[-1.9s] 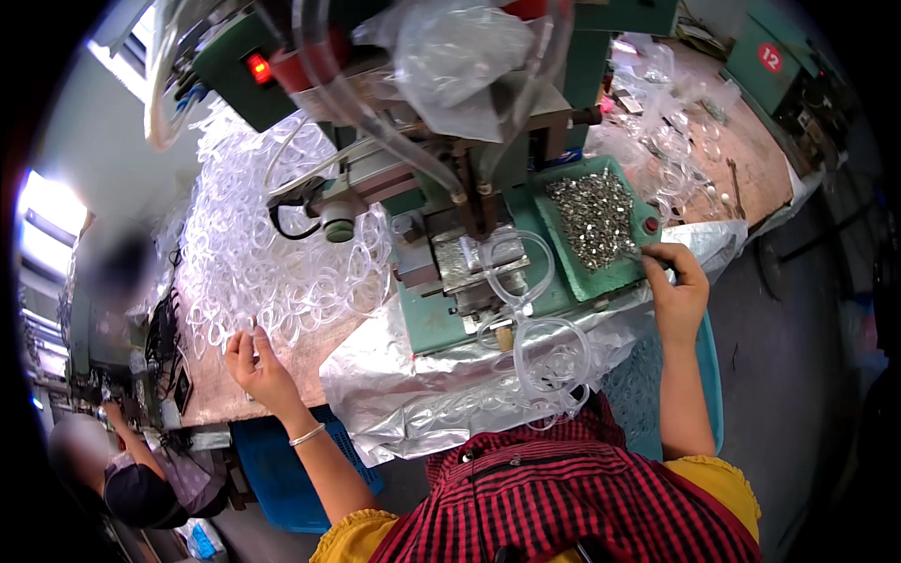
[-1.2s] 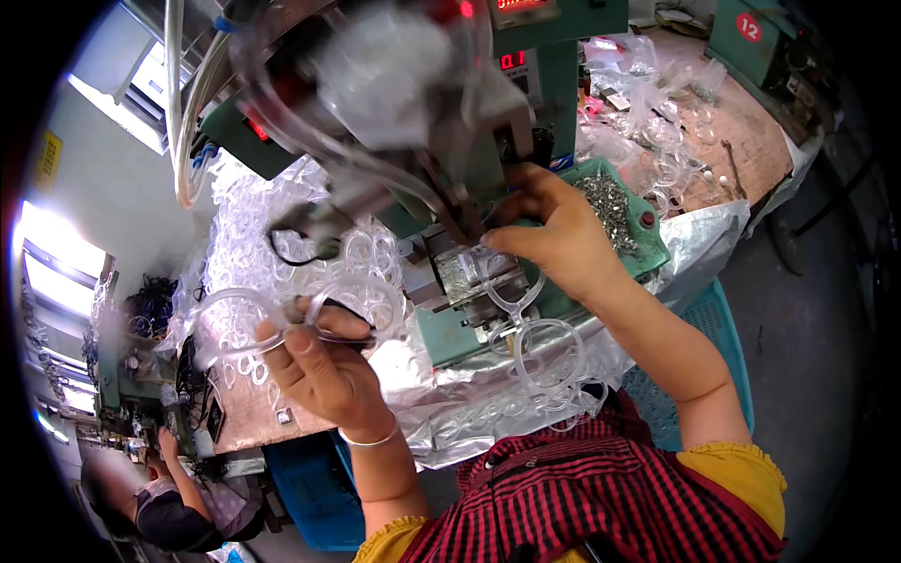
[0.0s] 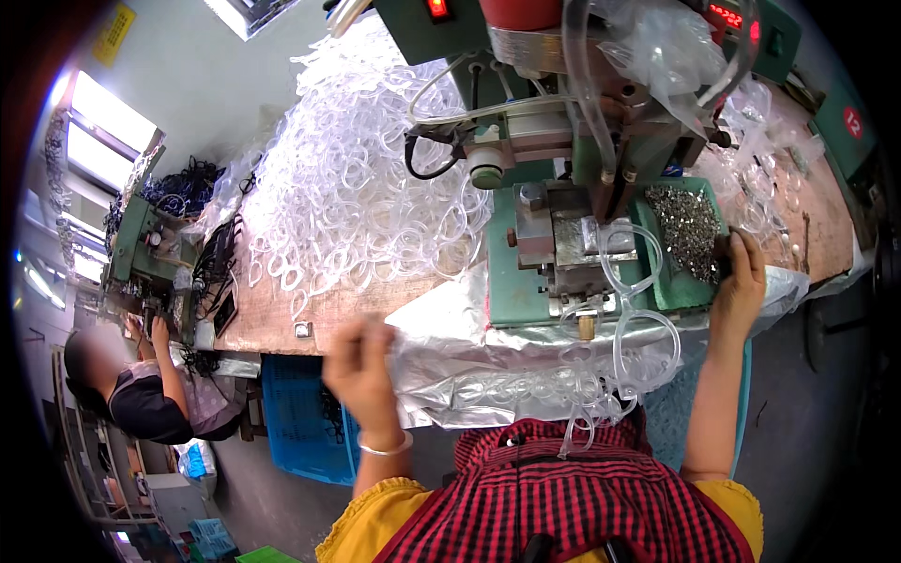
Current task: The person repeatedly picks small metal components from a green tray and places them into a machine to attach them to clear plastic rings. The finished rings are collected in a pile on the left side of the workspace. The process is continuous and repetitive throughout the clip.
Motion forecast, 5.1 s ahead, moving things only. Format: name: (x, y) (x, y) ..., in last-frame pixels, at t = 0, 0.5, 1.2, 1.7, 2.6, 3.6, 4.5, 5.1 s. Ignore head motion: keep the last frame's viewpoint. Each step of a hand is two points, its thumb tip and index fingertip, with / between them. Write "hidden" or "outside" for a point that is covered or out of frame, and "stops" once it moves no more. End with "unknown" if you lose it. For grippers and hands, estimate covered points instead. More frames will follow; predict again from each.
clear plastic eyeglass frame: hidden hidden (407, 254) (552, 316) (619, 305) (597, 302) hidden hidden
clear plastic eyeglass frame: hidden hidden hidden hidden hidden (422, 263) (439, 247) (510, 217)
left hand: (388, 324)/(385, 316) (383, 258)/(378, 242) (412, 242)/(433, 238) (583, 296)/(613, 313) (376, 301)/(378, 296) (423, 261)/(418, 260) (389, 291)/(378, 254) (497, 237)/(476, 206)
right hand: (725, 236)/(724, 224) (709, 263)/(711, 251) (615, 223)/(622, 178) (652, 236)/(654, 198) (718, 236)/(716, 225) (616, 217)/(627, 181) (618, 222)/(627, 188) (629, 262)/(639, 174)

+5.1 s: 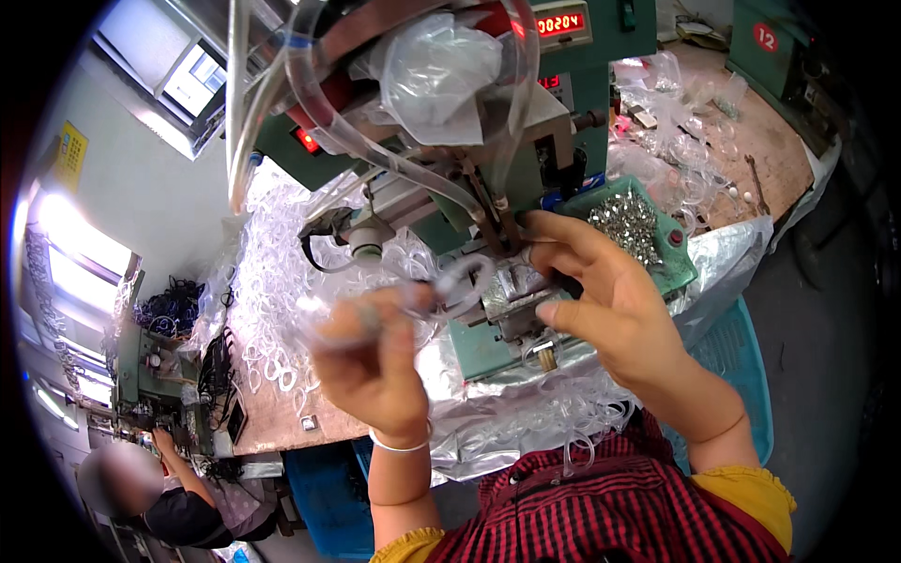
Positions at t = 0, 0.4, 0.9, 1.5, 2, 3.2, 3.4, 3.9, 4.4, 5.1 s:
clear plastic eyeglass frame: (401, 304) (555, 326) (550, 334) (550, 334) (550, 334) hidden hidden hidden hidden hidden
clear plastic eyeglass frame: hidden hidden hidden hidden (347, 351) (553, 333) (548, 326) (560, 329) (560, 329) (548, 333)
left hand: (405, 319)/(379, 301) (551, 340)/(552, 352) (398, 405)/(387, 394) (346, 299)/(342, 314) (325, 358)/(328, 353) (542, 359)/(534, 374) (546, 344)/(546, 354) (425, 407)/(414, 400) (393, 331)/(384, 332) (366, 335)/(363, 332)
right hand: (538, 298)/(531, 213) (650, 269)/(654, 242) (612, 241)/(616, 231) (634, 236)/(635, 227) (600, 224)/(598, 215) (617, 221)/(624, 179) (619, 269)/(621, 248) (593, 300)/(597, 292) (643, 256)/(643, 244) (529, 263)/(530, 212)

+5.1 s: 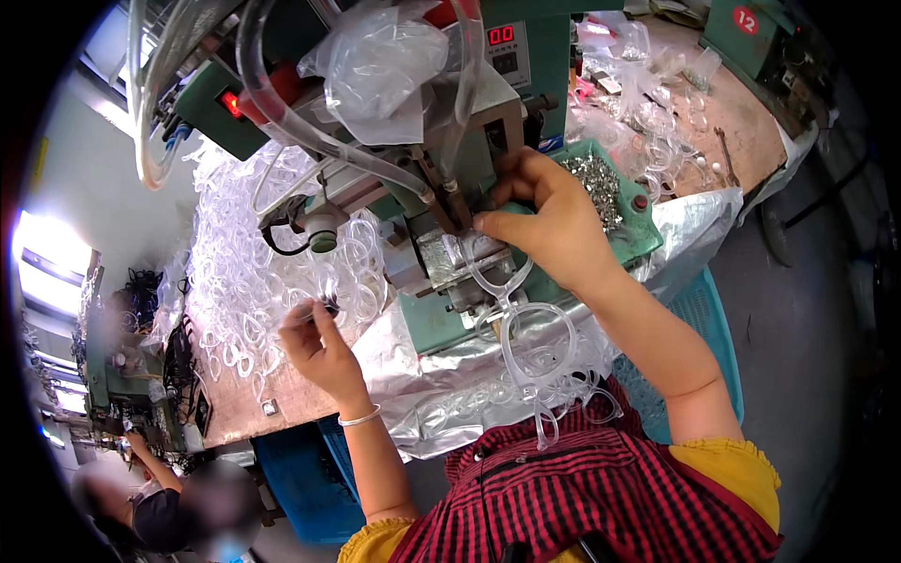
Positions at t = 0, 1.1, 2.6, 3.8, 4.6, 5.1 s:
clear plastic eyeglass frame: (313, 304) (506, 299) (504, 299) hidden hidden hidden
clear plastic eyeglass frame: hidden hidden (326, 303) (344, 296) (509, 302) (506, 301)
left hand: (316, 310)/(311, 307) (502, 327)/(498, 329) (321, 303)/(323, 300) (356, 293)/(347, 296) (502, 359)/(502, 340) (267, 292)/(258, 299)
right hand: (483, 227)/(484, 173) (542, 258)/(535, 249) (486, 214)/(482, 181) (482, 236)/(488, 185) (537, 232)/(533, 214) (543, 195)/(542, 181)

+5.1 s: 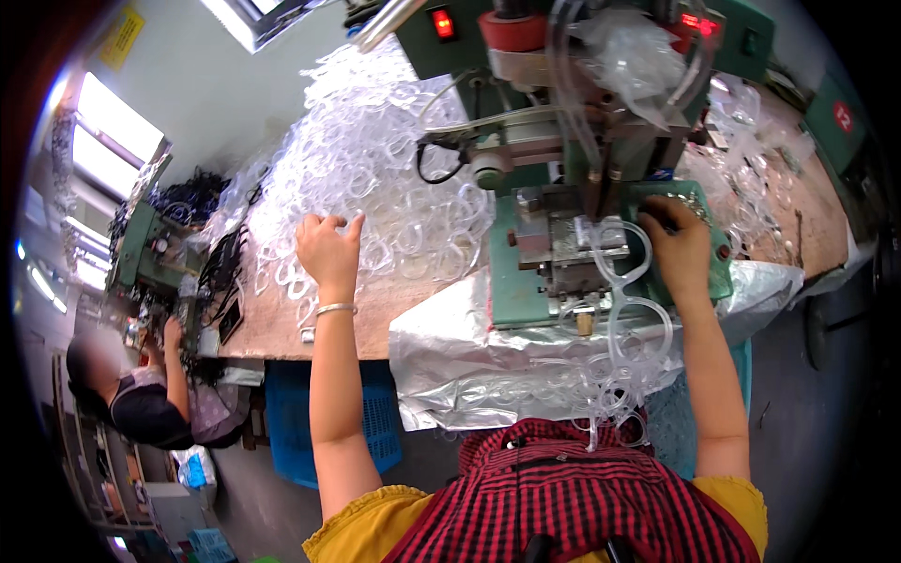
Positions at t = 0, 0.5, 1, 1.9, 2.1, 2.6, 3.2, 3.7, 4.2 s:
clear plastic eyeglass frame: hidden (377, 217) (451, 227) (610, 294) (617, 296) (617, 296) (605, 303) hidden hidden
clear plastic eyeglass frame: hidden hidden hidden hidden hidden hidden (409, 254) (423, 190) (595, 296)
left hand: (352, 224)/(340, 229) (382, 214)/(381, 216) (410, 237)/(402, 217) (570, 345)/(572, 338) (378, 297)/(372, 284) (387, 245)/(376, 261) (415, 244)/(411, 247) (418, 197)/(417, 187) (608, 303)/(607, 314)
right hand: (648, 217)/(650, 205) (680, 262)/(676, 240) (604, 218)/(609, 171) (671, 226)/(668, 214) (685, 229)/(685, 216) (711, 268)/(713, 257) (606, 216)/(611, 182) (602, 224)/(609, 174) (666, 228)/(670, 221)

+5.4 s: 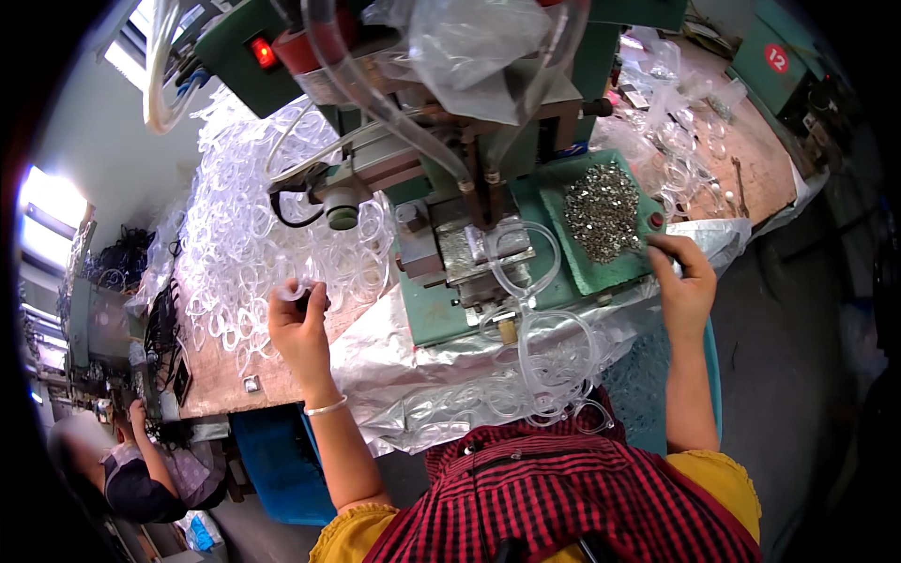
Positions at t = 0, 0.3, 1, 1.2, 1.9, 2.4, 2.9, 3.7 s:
clear plastic eyeglass frame: (524, 304) (505, 303) hidden hidden hidden hidden hidden hidden
clear plastic eyeglass frame: (296, 281) (328, 272) (484, 319) (524, 303) (525, 301) (525, 301) (516, 298) hidden
clear plastic eyeglass frame: hidden hidden hidden hidden hidden hidden (332, 264) (526, 298)
left hand: (317, 283)/(309, 278) (324, 265)/(337, 266) (455, 306)/(483, 307) (508, 283)/(539, 308) (286, 303)/(286, 295) (327, 242)/(320, 244) (330, 265)/(326, 266) (513, 318)/(504, 338)
right hand: (649, 253)/(649, 240) (510, 217)/(509, 176) (529, 242)/(527, 180) (595, 219)/(602, 200) (612, 197)/(611, 190) (646, 246)/(648, 233) (513, 215)/(512, 177) (577, 220)/(579, 193)

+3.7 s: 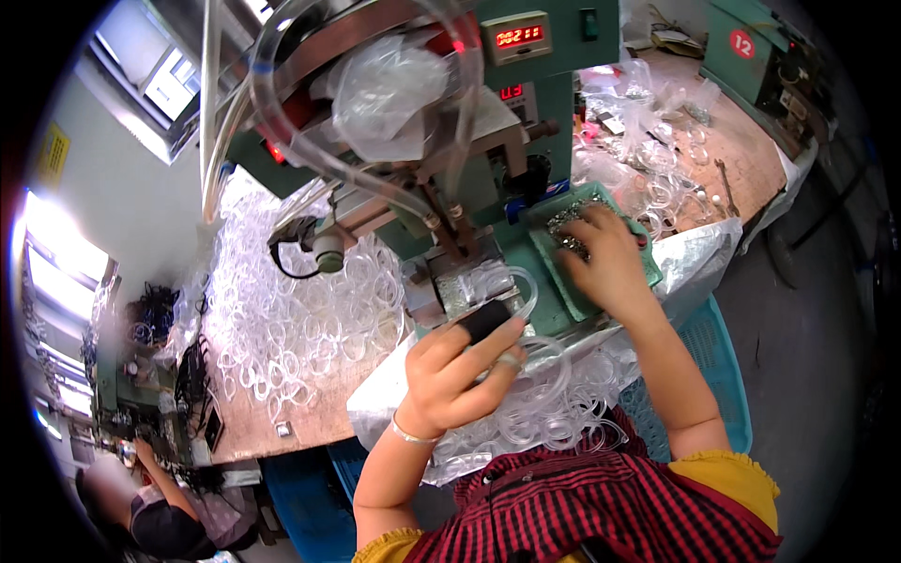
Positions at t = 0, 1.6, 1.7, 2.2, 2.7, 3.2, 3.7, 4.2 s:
clear plastic eyeglass frame: hidden (337, 323) (345, 330) (321, 269) (516, 329) stops
left hand: (507, 348)/(498, 364) (334, 327)/(332, 328) (345, 329)/(342, 329) (297, 294)/(278, 274) (517, 340)/(515, 352) (348, 394)/(340, 386) (286, 402)/(281, 393) (344, 340)/(347, 340)
right hand: (564, 255)/(563, 230) (509, 269)/(509, 230) (493, 270)/(496, 223) (481, 266)/(484, 214) (596, 246)/(598, 237) (602, 235)/(602, 224) (574, 223)/(573, 211) (535, 257)/(533, 231)

